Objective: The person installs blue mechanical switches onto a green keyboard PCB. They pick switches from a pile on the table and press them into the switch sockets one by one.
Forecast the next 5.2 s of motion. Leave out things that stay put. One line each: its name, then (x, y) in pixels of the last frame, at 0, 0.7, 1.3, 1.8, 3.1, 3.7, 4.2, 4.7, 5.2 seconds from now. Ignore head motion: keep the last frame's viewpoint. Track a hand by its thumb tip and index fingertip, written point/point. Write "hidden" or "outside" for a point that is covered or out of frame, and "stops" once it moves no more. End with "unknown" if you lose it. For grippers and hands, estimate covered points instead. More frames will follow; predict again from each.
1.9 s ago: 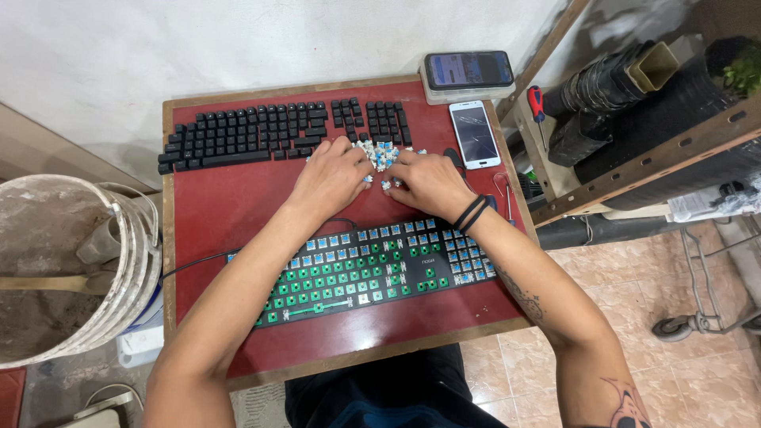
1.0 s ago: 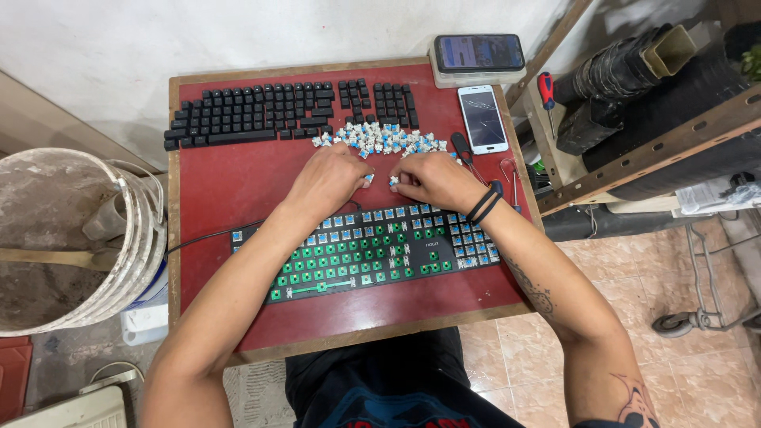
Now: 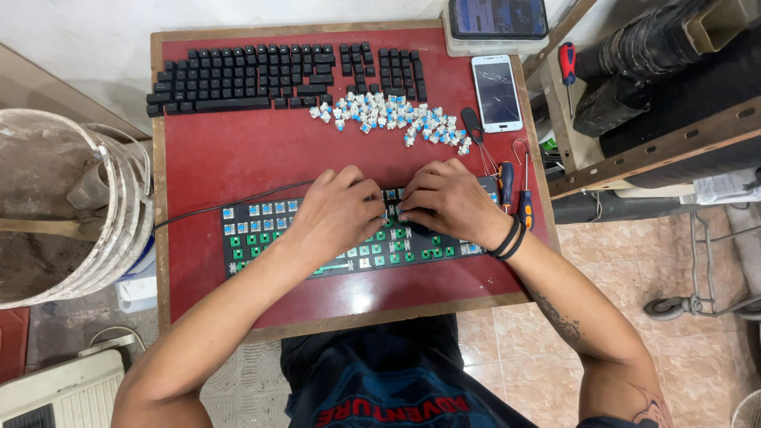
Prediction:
blue mechanical switch: hidden hidden hidden hidden (313, 162) (240, 172) (237, 169) (238, 242) hidden
blue mechanical switch: hidden hidden hidden hidden (360, 164) (289, 176) (266, 194) (250, 238) (247, 235)
left hand: (377, 217)/(374, 213) (379, 213)/(372, 215) (379, 211)/(370, 213) (374, 191)/(371, 190) (313, 171)/(313, 160) (235, 172)/(238, 176) (235, 175)/(233, 169) (229, 238)/(227, 246) (231, 242)/(235, 250)
right hand: (402, 213)/(406, 210) (400, 211)/(403, 209) (402, 212)/(407, 209) (397, 197)/(404, 191) (361, 172)/(353, 163) (286, 183)/(283, 175) (267, 199)/(261, 192) (247, 245)/(255, 238) (242, 250)/(252, 242)

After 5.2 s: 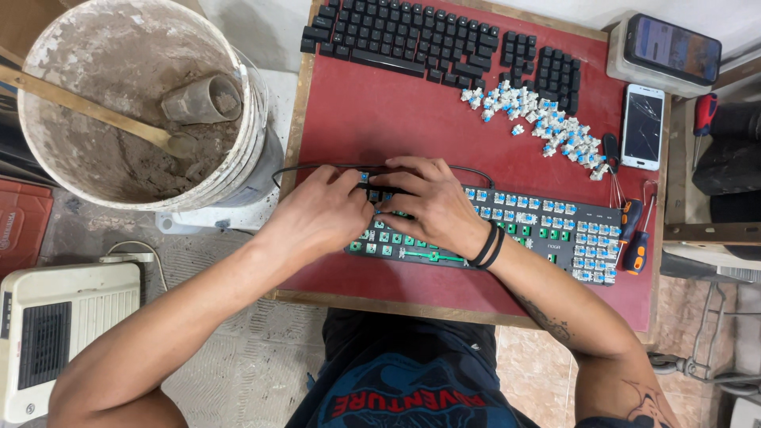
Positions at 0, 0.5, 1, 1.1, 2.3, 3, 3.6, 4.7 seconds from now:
blue mechanical switch: hidden hidden hidden hidden (442, 146) (390, 204) hidden hidden
blue mechanical switch: hidden hidden hidden hidden (484, 158) (408, 208) hidden hidden
left hand: (353, 202)/(352, 211) (356, 209)/(349, 214) (377, 206)/(362, 195) (408, 174)/(395, 172) (436, 149)/(439, 144) (386, 209)/(387, 205) (378, 213)/(376, 209) (461, 106)/(468, 92)
right hand: (373, 215)/(383, 210) (376, 210)/(385, 208) (503, 127)/(500, 117) (515, 124)/(511, 117) (481, 163)/(478, 150) (407, 212)/(408, 201) (403, 212)/(409, 210) (496, 116)/(500, 98)

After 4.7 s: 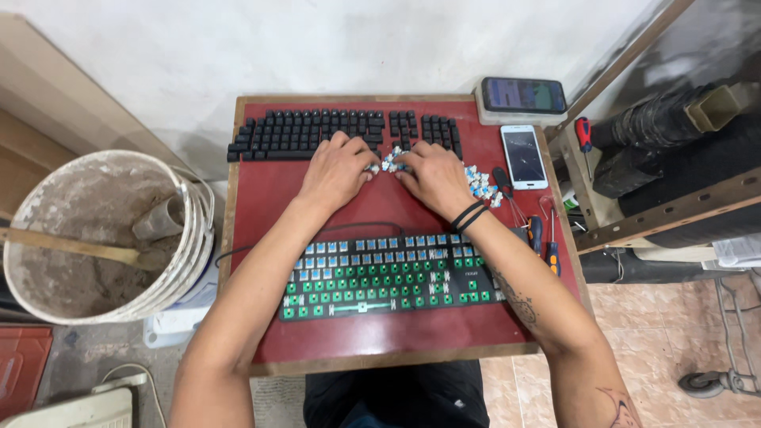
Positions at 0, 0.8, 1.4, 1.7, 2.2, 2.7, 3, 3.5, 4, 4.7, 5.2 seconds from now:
blue mechanical switch: (372, 169) (359, 194) (339, 269) (338, 277) hidden hidden hidden hidden hidden hidden hidden
blue mechanical switch: (398, 168) (387, 197) (359, 265) (351, 274) hidden hidden hidden hidden hidden hidden hidden
blue mechanical switch: hidden hidden hidden hidden hidden hidden hidden (384, 172) (380, 189) (363, 270) hidden
blue mechanical switch: hidden hidden hidden hidden hidden hidden hidden (402, 170) (401, 191) (374, 271) hidden
left hand: (369, 176)/(372, 164) (362, 197)/(359, 192) (344, 264)/(331, 263) (340, 270)/(327, 273) (343, 269)/(327, 271) (350, 262)/(342, 254) (366, 199)/(369, 188) (381, 179)/(385, 168) (382, 193)/(375, 189) (362, 270)/(356, 271) (358, 273)/(352, 273)
right hand: (400, 177)/(399, 163) (385, 203)/(386, 192) (361, 266)/(362, 261) (352, 271)/(356, 270) (355, 274)/(358, 270) (363, 265)/(366, 256) (405, 195)/(403, 186) (406, 177)/(405, 168) (402, 196)/(402, 188) (376, 269)/(378, 269) (377, 273)/(377, 270)

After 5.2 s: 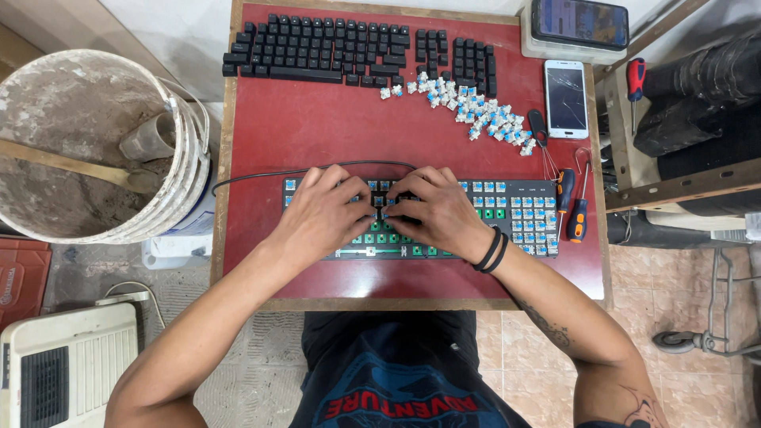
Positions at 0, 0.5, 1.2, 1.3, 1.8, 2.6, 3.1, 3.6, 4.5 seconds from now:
blue mechanical switch: (385, 93) (385, 93) (385, 93) (385, 93) (386, 94) (370, 125) (371, 125) (366, 130) (399, 209)
blue mechanical switch: (397, 89) (397, 89) (397, 89) (397, 89) (401, 90) (399, 128) (400, 135) (407, 133) (413, 209)
left hand: (369, 214)/(363, 213) (366, 216)/(357, 220) (370, 192)/(369, 187) (372, 156)/(371, 148) (380, 107)/(383, 89) (361, 141)/(365, 133) (365, 140)/(369, 128) (360, 142)/(360, 132) (396, 213)/(385, 212)
right hand: (390, 216)/(391, 212) (388, 218)/(395, 213) (405, 177)/(405, 173) (413, 149)/(411, 140) (403, 103)/(404, 90) (403, 135)/(408, 122) (400, 147)/(402, 135) (416, 138)/(415, 132) (416, 212)/(417, 208)

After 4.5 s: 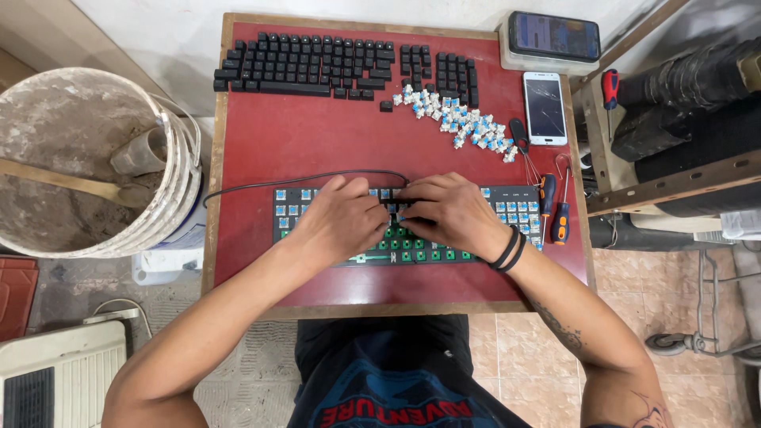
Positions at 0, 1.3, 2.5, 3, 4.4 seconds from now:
blue mechanical switch: hidden (400, 104) (399, 119) (390, 147) (386, 158)
blue mechanical switch: hidden hidden hidden (420, 131) (413, 161)
pile of blue and white switches: (458, 120) (458, 120) (445, 131) (439, 136) (471, 130)
left hand: (385, 221)/(375, 221) (401, 105)/(404, 98) (391, 113)/(390, 117) (390, 146)/(382, 150) (382, 168)/(378, 158)
right hand: (404, 219)/(405, 215) (447, 123)/(444, 114) (422, 109)/(423, 111) (424, 130)/(421, 128) (412, 167)/(417, 157)

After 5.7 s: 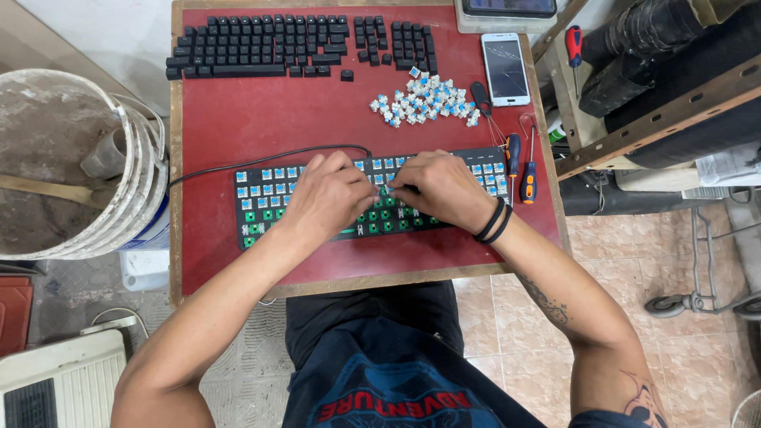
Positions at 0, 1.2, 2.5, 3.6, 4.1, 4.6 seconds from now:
blue mechanical switch: hidden (389, 120) (389, 165) (401, 170) (396, 181) (396, 195)
blue mechanical switch: hidden (398, 124) (427, 163) (416, 180) (428, 171) (414, 194)
left hand: (370, 199)/(367, 195) (377, 126)/(386, 114) (387, 175)/(390, 160) (404, 181)/(399, 167) (393, 188)/(392, 180) (391, 194)/(388, 192)
right hand: (397, 191)/(397, 188) (404, 133)/(405, 117) (424, 175)/(419, 159) (415, 186)/(411, 180) (428, 178)/(425, 169) (419, 190)/(418, 189)

